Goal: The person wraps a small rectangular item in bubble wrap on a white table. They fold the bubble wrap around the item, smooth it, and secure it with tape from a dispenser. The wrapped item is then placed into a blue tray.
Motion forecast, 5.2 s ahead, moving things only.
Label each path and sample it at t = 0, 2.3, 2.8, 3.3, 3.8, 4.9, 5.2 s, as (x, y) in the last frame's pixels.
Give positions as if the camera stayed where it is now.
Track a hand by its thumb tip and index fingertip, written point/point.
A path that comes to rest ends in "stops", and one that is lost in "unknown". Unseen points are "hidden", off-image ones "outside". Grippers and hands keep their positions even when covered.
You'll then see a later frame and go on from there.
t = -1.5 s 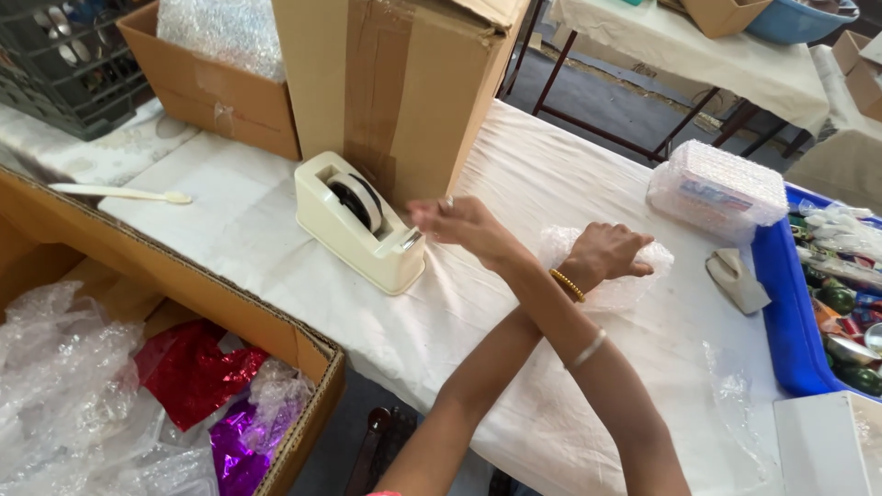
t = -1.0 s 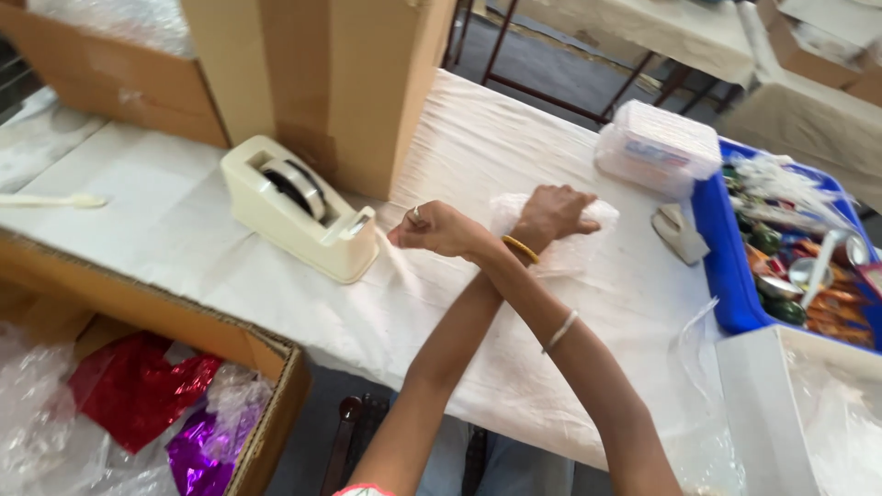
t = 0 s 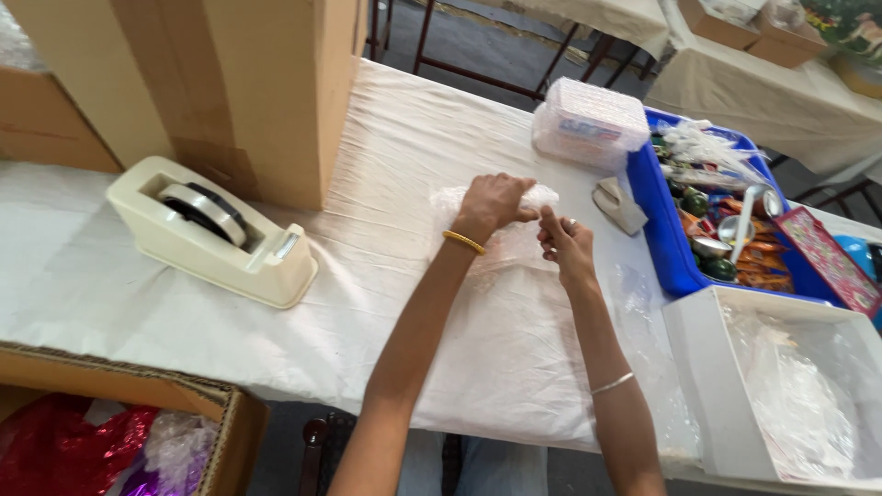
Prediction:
small bubble-wrapped plastic box with orange contents: (493, 225) (473, 220) (478, 223) (482, 225) (505, 221) (502, 213) (495, 216)
left hand: (538, 220)/(531, 183) outside unknown
right hand: (546, 208)/(542, 228) (523, 212)/(520, 197) (527, 213)/(523, 196) (532, 218)/(528, 198) (557, 212)/(550, 193) (510, 218)/(524, 177) (499, 216)/(513, 191)

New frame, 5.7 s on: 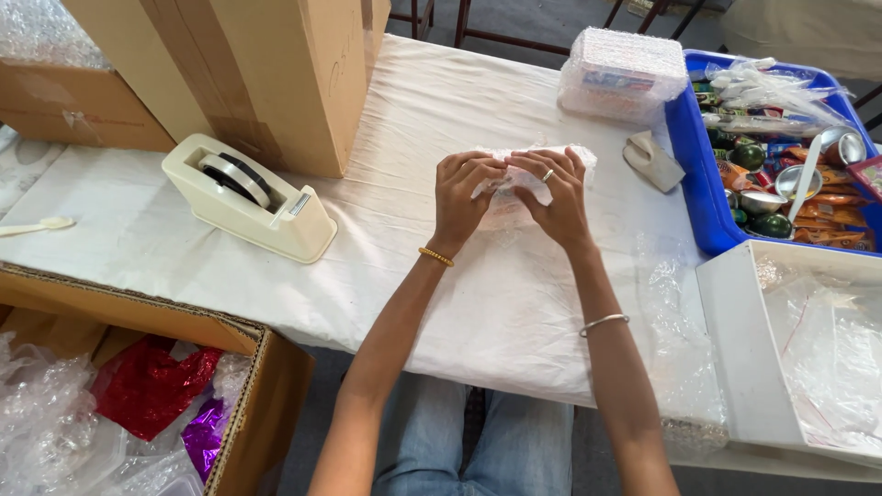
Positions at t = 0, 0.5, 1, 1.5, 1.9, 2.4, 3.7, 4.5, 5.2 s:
small bubble-wrapped plastic box with orange contents: (524, 186) (528, 183) (529, 180) (531, 179) (517, 163) (530, 172) (535, 169) stops
left hand: (501, 180)/(501, 175) (493, 165)/(496, 157) (504, 177)/(496, 142) (509, 188)/(499, 150) (477, 173)/(482, 147) (516, 179)/(495, 147) (520, 179)/(500, 143) (523, 187)/(507, 145) (516, 183)/(499, 141)
right hand: (509, 191)/(513, 159) (518, 181)/(518, 176) (519, 186)/(517, 183) (522, 195)/(522, 186) (378, 184)/(381, 170) (288, 186)/(306, 198) (569, 169)/(562, 177) (533, 173)/(532, 199) (540, 191)/(526, 162)

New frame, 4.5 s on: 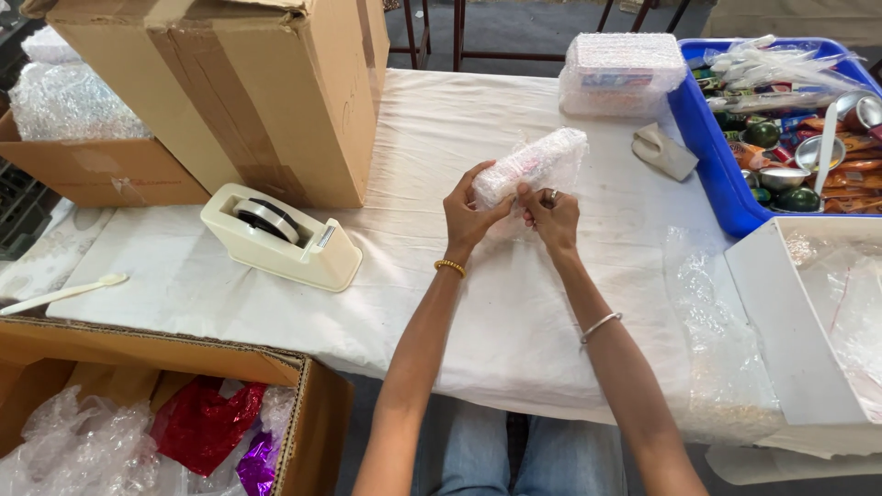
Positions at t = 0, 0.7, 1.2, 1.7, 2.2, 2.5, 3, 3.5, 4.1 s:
small bubble-wrapped plastic box with orange contents: (531, 175) (524, 175) (512, 170) (543, 150) (544, 190) (544, 196) (543, 198) (540, 201) (532, 189)
left hand: (512, 198)/(493, 161) (507, 195)/(485, 158) (494, 187)/(471, 157) (506, 189)/(481, 167) (516, 191)/(489, 143) (515, 197)/(488, 145) (478, 171)/(466, 133) (499, 171)/(497, 156) (483, 162)/(494, 149)
right hand: (522, 184)/(525, 208) (530, 199)/(511, 175) (532, 207)/(513, 181) (528, 195)/(540, 172) (562, 198)/(595, 140) (583, 194)/(596, 154) (562, 203)/(584, 163) (568, 214)/(584, 162) (555, 186)/(577, 171)

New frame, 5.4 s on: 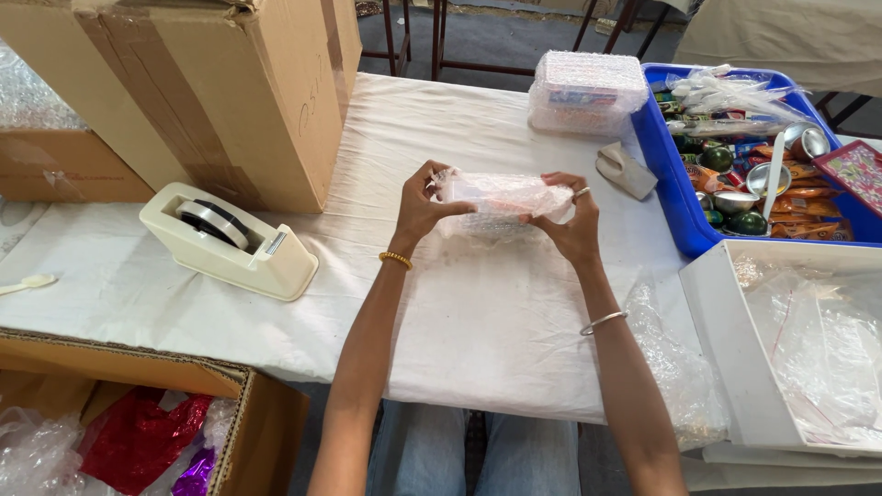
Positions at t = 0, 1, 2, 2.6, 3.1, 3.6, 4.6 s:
left hand: (474, 207)/(456, 178) (465, 173)/(457, 176) (493, 199)/(481, 168) (481, 186)/(482, 175) (472, 206)/(458, 188) (416, 148)/(429, 160) (513, 205)/(492, 174)
right hand: (520, 217)/(547, 181) (528, 199)/(539, 189) (549, 225)/(553, 190) (516, 207)/(533, 162) (522, 200)/(519, 197) (528, 204)/(515, 200) (568, 181)/(575, 167)

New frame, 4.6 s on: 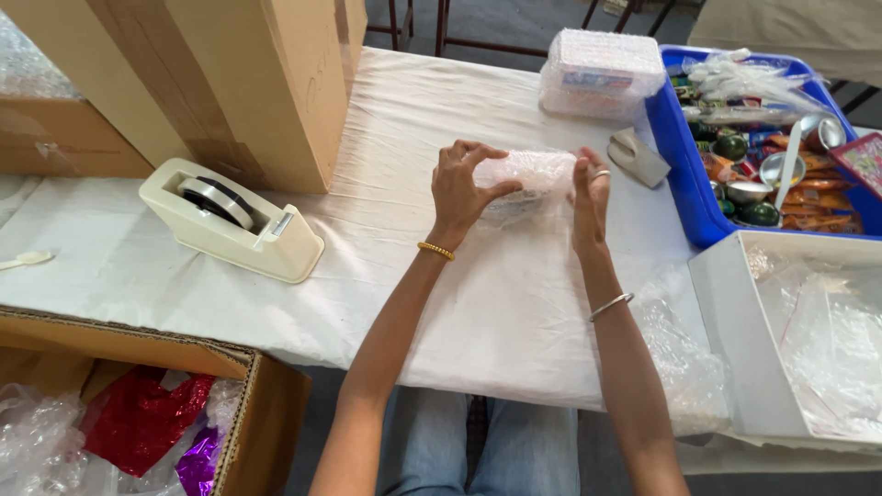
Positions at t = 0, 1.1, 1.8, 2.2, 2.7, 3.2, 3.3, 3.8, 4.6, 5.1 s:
left hand: (522, 188)/(502, 155) (525, 181)/(495, 154) (527, 173)/(498, 151) (528, 180)/(496, 152) (531, 180)/(501, 156) (530, 181)/(503, 155) (529, 180)/(501, 156) (525, 172)/(498, 151) (490, 200)/(467, 136) (484, 190)/(475, 155)
right hand: (581, 164)/(588, 149) (257, 220)/(272, 220) (315, 224)/(323, 225) (392, 202)/(387, 213) (570, 162)/(562, 181) (543, 170)/(544, 197) (540, 176)/(545, 202) (548, 184)/(556, 161) (533, 192)/(537, 150) (534, 190)/(540, 147)

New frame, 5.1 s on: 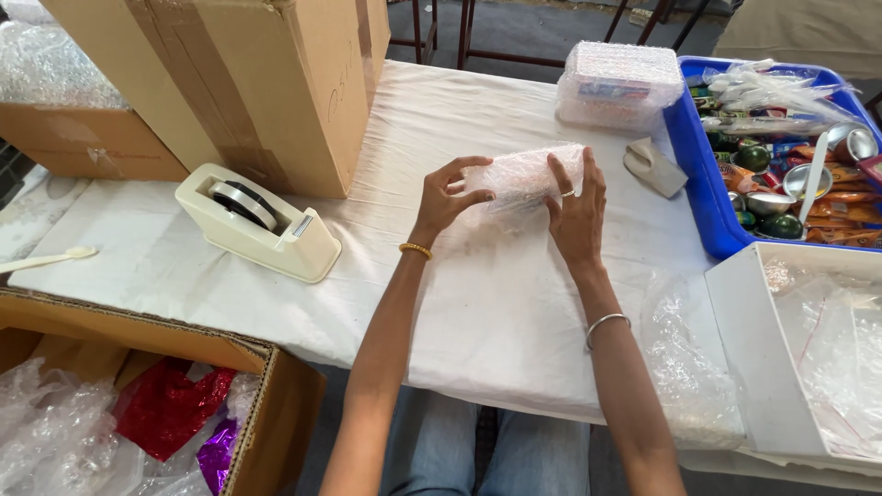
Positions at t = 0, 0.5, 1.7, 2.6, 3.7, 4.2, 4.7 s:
small bubble-wrapped plastic box with orange contents: (521, 185) (528, 186) (539, 183) (535, 179) (541, 177) stops
left hand: (496, 196)/(488, 163) (505, 199)/(498, 181) (516, 211)/(509, 206) (523, 219)/(522, 183) (544, 231)/(545, 196) stops
right hand: (545, 197)/(551, 156) (509, 207)/(521, 168) (506, 214)/(520, 203) (555, 193)/(558, 189) unknown

